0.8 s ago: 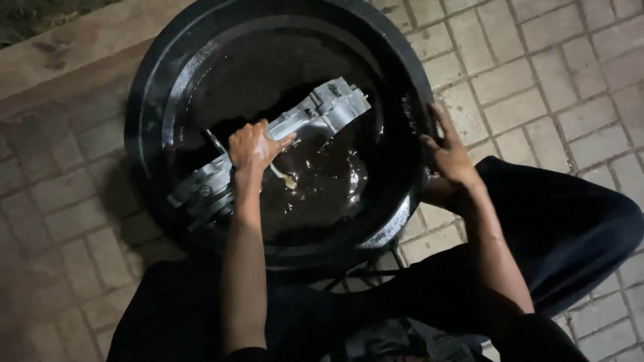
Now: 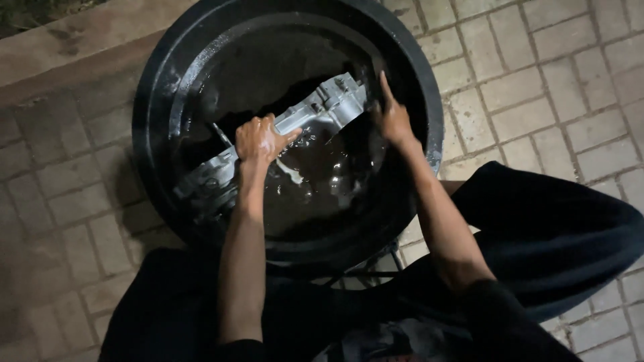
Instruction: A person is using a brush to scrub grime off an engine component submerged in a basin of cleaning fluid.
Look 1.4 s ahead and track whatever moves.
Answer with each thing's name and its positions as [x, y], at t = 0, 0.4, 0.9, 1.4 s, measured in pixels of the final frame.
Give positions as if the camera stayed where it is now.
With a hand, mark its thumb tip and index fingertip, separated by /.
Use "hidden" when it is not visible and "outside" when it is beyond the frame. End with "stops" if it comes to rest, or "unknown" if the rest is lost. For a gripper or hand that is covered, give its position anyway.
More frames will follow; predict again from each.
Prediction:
dark scrub brush: [374, 93] [382, 111] [379, 87] [360, 150]
right hand: [375, 109]/[382, 77] [384, 126]/[391, 102] [392, 105]/[396, 95] [370, 167]/[378, 152]

